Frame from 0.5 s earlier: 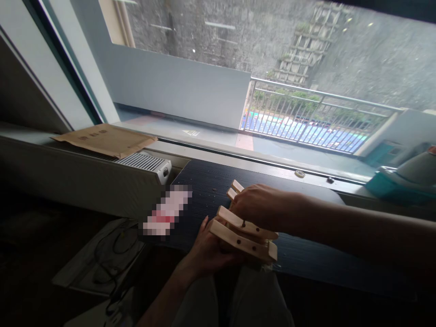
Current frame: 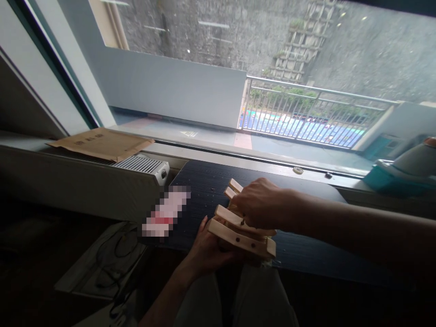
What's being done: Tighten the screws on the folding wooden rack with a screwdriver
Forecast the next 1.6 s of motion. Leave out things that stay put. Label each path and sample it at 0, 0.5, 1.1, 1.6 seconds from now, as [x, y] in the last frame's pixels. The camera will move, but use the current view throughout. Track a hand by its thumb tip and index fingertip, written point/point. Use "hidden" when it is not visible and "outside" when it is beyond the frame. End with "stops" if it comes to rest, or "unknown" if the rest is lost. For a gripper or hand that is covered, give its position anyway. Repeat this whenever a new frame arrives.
left hand: [243, 256]/[240, 231] [242, 254]/[238, 228] [241, 253]/[238, 227] [225, 245]/[213, 207]
right hand: [249, 216]/[249, 217] [244, 208]/[245, 215] [247, 211]/[248, 218] [246, 215]/[248, 219]

